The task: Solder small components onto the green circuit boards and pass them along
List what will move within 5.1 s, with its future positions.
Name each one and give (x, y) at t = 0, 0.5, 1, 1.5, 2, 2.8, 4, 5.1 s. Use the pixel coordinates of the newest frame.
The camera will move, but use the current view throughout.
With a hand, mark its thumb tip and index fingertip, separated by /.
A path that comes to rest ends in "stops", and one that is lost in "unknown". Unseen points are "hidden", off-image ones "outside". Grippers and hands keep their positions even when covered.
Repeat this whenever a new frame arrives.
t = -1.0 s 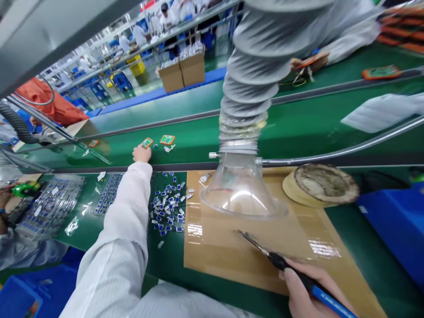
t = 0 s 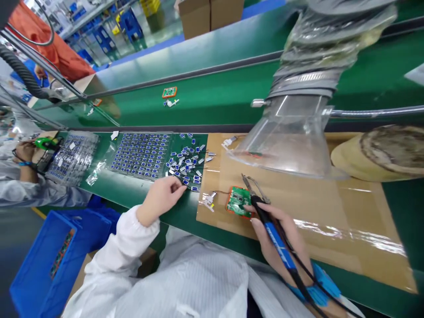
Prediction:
blue and black soldering iron: (273, 234) (270, 236) (296, 237) (290, 236) (331, 263) (309, 255) (304, 258) (310, 260)
green circuit board in orange case: (239, 201) (244, 204) (273, 204) (269, 202) (255, 200) (254, 199) stops
left hand: (189, 189)/(183, 194) (193, 206)/(192, 209) (253, 219)/(244, 230) (248, 215)/(244, 219) (232, 196)/(228, 202) stops
right hand: (251, 219)/(257, 204) (249, 222)/(252, 205) (258, 217)/(272, 206) (255, 214)/(269, 208) (286, 233)/(293, 225) (273, 229)/(278, 227) (269, 230)/(273, 226) (274, 231)/(278, 227)

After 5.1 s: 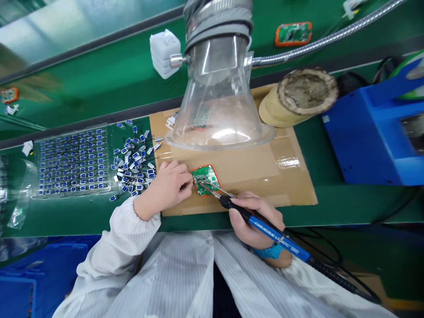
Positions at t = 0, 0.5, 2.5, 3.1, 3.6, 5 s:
blue and black soldering iron: (258, 224) (257, 224) (277, 190) (295, 200) (241, 194) (242, 192)
green circuit board in orange case: (205, 179) (205, 180) outside stops
green circuit board in orange case: (293, 34) (293, 34) hidden (200, 136) (202, 168) (214, 173)
left hand: (189, 183)/(186, 189) (188, 184)/(186, 189) (156, 129)/(159, 129) (187, 181)/(184, 176) (184, 187)/(177, 180) (159, 137)/(163, 142)
right hand: (227, 207)/(230, 203) (225, 207)/(227, 203) (263, 183)/(262, 185) (271, 186)/(268, 184) (218, 187)/(220, 170) (226, 187)/(228, 170)

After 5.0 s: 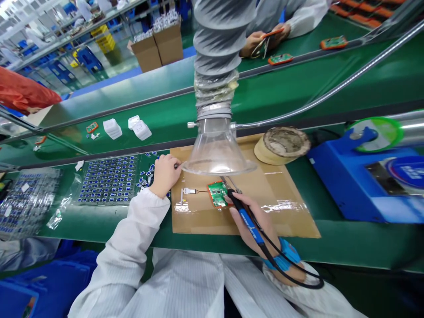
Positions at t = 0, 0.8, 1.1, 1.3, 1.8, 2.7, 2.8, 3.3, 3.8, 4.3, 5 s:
blue and black soldering iron: (244, 215) (246, 213) (245, 211) (256, 211) (267, 222) (260, 226) (262, 227) (270, 225) (289, 222) (282, 222) (275, 221)
green circuit board in orange case: (219, 194) (231, 183) (228, 180) (226, 181) (223, 184) (221, 183) (220, 183) (221, 183) (208, 178) (121, 127) (121, 127)
green circuit board in orange case: (254, 89) (254, 89) (254, 89) (254, 89) (254, 89) (254, 89) (254, 89) (254, 89) (254, 89) (254, 89) (139, 121)
left hand: (178, 165)/(181, 168) (220, 208)/(216, 211) (216, 204)/(214, 208) (212, 198)/(211, 204) (207, 194)/(207, 200) (206, 194)/(205, 199) (206, 194)/(205, 199) (205, 194)/(203, 198) (195, 182)/(194, 183) (147, 126)/(146, 124) (147, 129)/(145, 135)
right hand: (231, 210)/(232, 195) (221, 204)/(229, 195) (219, 201)/(227, 194) (227, 198)/(233, 192) (243, 212)/(244, 209) (238, 214)/(238, 208) (238, 214)/(239, 208) (246, 215)/(247, 209) (265, 209)/(266, 207) (259, 211)/(260, 208) (254, 211)/(257, 209)

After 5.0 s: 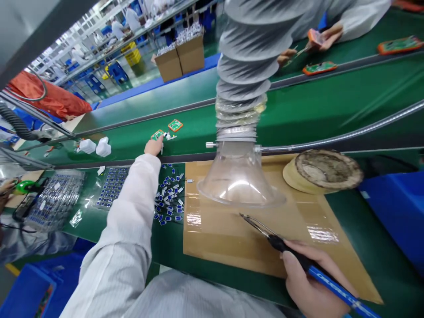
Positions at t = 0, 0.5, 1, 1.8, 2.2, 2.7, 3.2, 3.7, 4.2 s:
blue and black soldering iron: (310, 268) (297, 265) (284, 262) (252, 261) (255, 260) (251, 264) (285, 267) (278, 262) (289, 268)
green circuit board in orange case: (158, 135) (135, 164) (228, 234) (201, 233) (228, 230) (236, 231) (244, 227) (241, 223) (243, 222)
left hand: (164, 139)/(163, 145) (143, 157)/(141, 161) (216, 229)/(211, 229) (192, 220)/(194, 219) (220, 218)/(218, 217) (174, 170)/(176, 167) (198, 209)/(193, 210) (244, 249)/(238, 250) (230, 226)/(229, 233)

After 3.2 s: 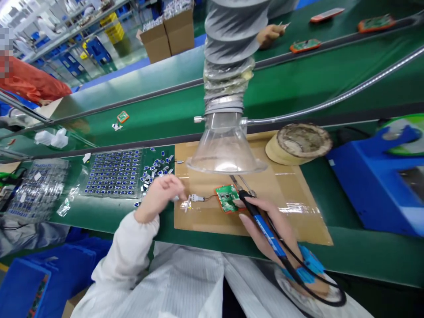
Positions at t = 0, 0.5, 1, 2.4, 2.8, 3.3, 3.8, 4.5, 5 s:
blue and black soldering iron: (262, 224) (254, 219) (263, 225) (278, 243) (291, 242) (304, 235) (298, 231) (334, 181) (326, 185)
green circuit board in orange case: (229, 198) (224, 193) (226, 195) (228, 199) (227, 199) (225, 201) (138, 121) stops
left hand: (186, 183)/(182, 186) (228, 214)/(222, 216) (216, 198)/(215, 204) (213, 197)/(213, 203) (213, 197)/(212, 203) (210, 199)/(208, 202) unknown
right hand: (238, 214)/(241, 198) (228, 209)/(237, 200) (239, 206)/(246, 199) (250, 222)/(251, 218) (263, 222)/(265, 217) (275, 215)/(274, 213) (274, 215)/(274, 213) (344, 176)/(343, 163) (275, 178)/(278, 173)

